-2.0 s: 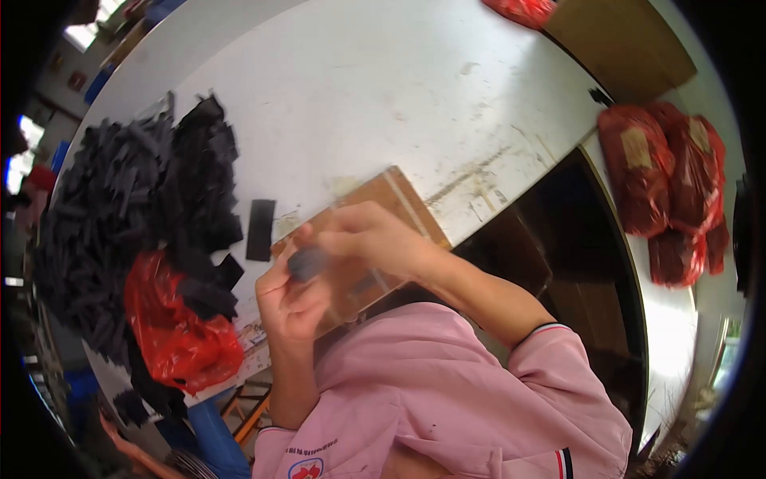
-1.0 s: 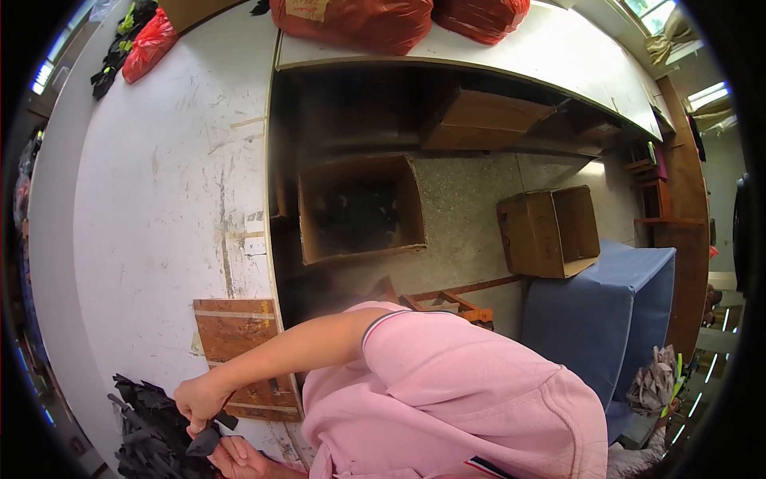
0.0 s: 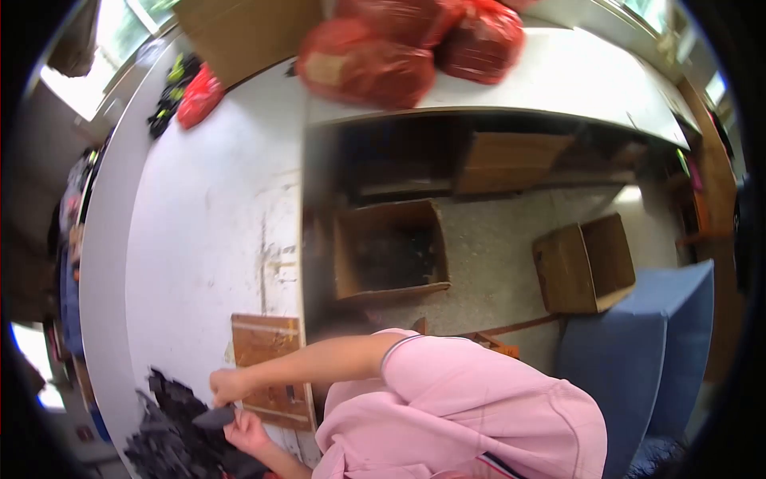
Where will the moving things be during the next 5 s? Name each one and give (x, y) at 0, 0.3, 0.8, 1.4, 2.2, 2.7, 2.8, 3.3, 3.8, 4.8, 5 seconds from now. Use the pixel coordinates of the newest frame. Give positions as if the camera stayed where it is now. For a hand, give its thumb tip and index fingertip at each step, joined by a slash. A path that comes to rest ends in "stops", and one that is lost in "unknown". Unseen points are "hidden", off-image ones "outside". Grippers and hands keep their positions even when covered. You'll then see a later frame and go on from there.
dark gray fabric sleeve: (214, 419) (232, 398) (223, 402) (233, 380) (198, 306) hidden hidden hidden hidden hidden hidden
dark gray fabric sleeve: (236, 402) (236, 402) (236, 402) (236, 402) (236, 402) (222, 400) (232, 399) (252, 406) (247, 416) (233, 417) (235, 419)
left hand: (223, 417)/(220, 406) (235, 399)/(221, 392) (227, 409)/(222, 406) (228, 383)/(220, 382) (239, 408)/(231, 413) (231, 406)/(228, 414) (238, 403)/(233, 410) (247, 419)/(246, 419) (264, 440)/(259, 432) (261, 440)/(257, 437) (259, 442)/(257, 440)
right hand: (220, 407)/(228, 401) (230, 385)/(244, 384) (237, 399)/(233, 381) (252, 387)/(250, 381) (215, 339)/(244, 342) (330, 295)/(340, 294) (317, 330)/(323, 328) (261, 415)/(257, 406) (242, 424)/(251, 425) (241, 417)/(257, 416) (255, 427)/(250, 414)

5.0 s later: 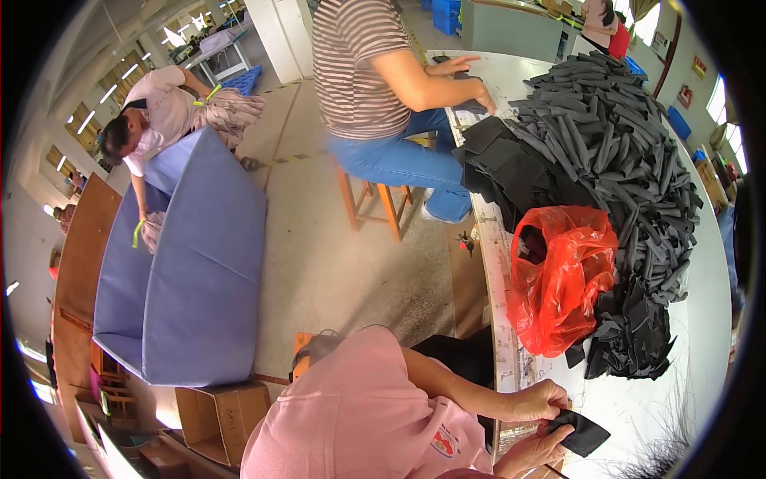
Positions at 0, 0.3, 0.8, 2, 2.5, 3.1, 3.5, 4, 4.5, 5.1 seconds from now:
dark gray fabric sleeve: (578, 432) (576, 428) (572, 416) (566, 415) (566, 408) (564, 407) (561, 408) stops
left hand: (558, 419)/(560, 419) (556, 414)/(558, 413) (549, 405)/(552, 406) (549, 403)/(549, 404) (547, 398)/(549, 398) (544, 398)/(546, 399) (542, 397)/(545, 399) (540, 397)/(543, 399) stops
right hand: (561, 421)/(564, 420) (573, 422)/(562, 411) (566, 412)/(543, 409) (553, 409)/(547, 408) (551, 404)/(543, 401) (547, 403)/(541, 400) (544, 403)/(542, 400) (551, 403)/(535, 401) (547, 400)/(538, 398) (550, 401)/(528, 401)

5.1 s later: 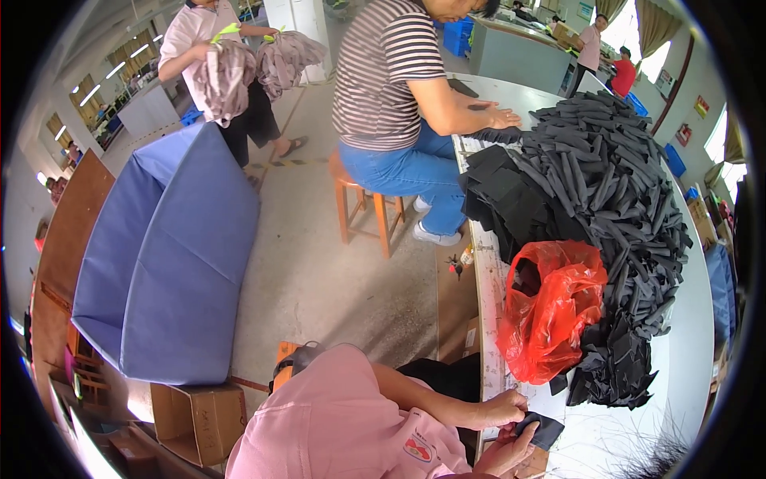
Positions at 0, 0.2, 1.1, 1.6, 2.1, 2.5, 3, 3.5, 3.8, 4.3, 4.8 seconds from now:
dark gray fabric sleeve: (541, 430) (540, 431) (534, 435) (531, 437) (531, 439) (538, 447) (529, 447) (522, 424) (519, 441) (517, 443) (507, 460)
left hand: (521, 421)/(523, 423) (520, 421)/(523, 423) (515, 425)/(519, 428) (512, 427)/(515, 430) (515, 428)/(515, 431) (520, 434)/(520, 436) (514, 457)/(515, 451) (514, 441)/(521, 439) (510, 450)/(518, 446) (512, 437)/(522, 431) (502, 461)/(523, 459)
right hand: (534, 425)/(512, 424) (535, 427)/(511, 426) (532, 430)/(520, 428) (529, 431)/(519, 427) (531, 434)/(520, 431) (535, 444)/(526, 442) (517, 458)/(517, 457) (511, 453)/(513, 453) (509, 454)/(509, 449) (519, 449)/(513, 451) (514, 460)/(516, 442)

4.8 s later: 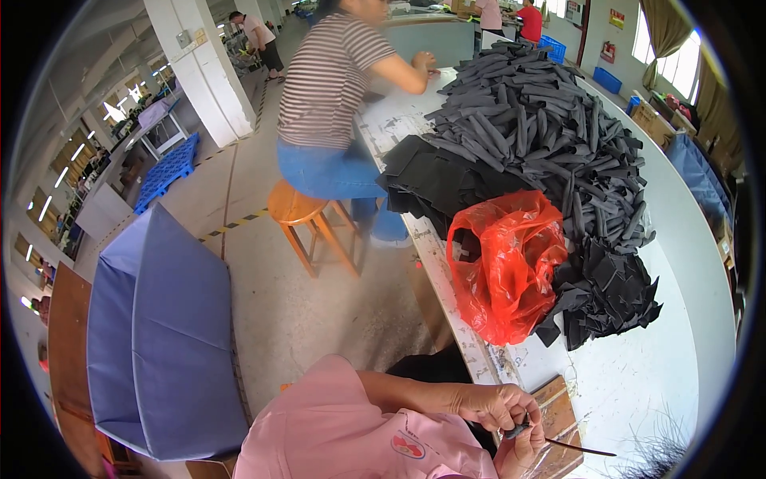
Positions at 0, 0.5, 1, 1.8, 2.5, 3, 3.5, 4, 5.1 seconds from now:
dark gray fabric sleeve: (517, 428) (524, 434) (543, 478) (574, 449) (577, 446) (581, 439) (577, 454) (588, 440) hidden
dark gray fabric sleeve: (547, 332) (547, 332) (547, 332) (547, 332) (547, 332) (547, 332) (547, 332) (547, 332) (573, 404)
left hand: (508, 431)/(532, 421) (525, 430)/(533, 426) (559, 462)/(568, 467) (577, 440)/(588, 433) (579, 441)/(591, 433) (589, 450)/(590, 447) (591, 455)/(592, 453) (583, 421)/(585, 421) (541, 406)/(550, 406)
right hand: (525, 426)/(522, 407) (536, 430)/(533, 431) (565, 468)/(556, 473) (589, 442)/(572, 446) (587, 448)/(573, 447) (563, 444)/(567, 443) (559, 445)/(563, 443) (575, 451)/(567, 459) (514, 474)/(501, 462)

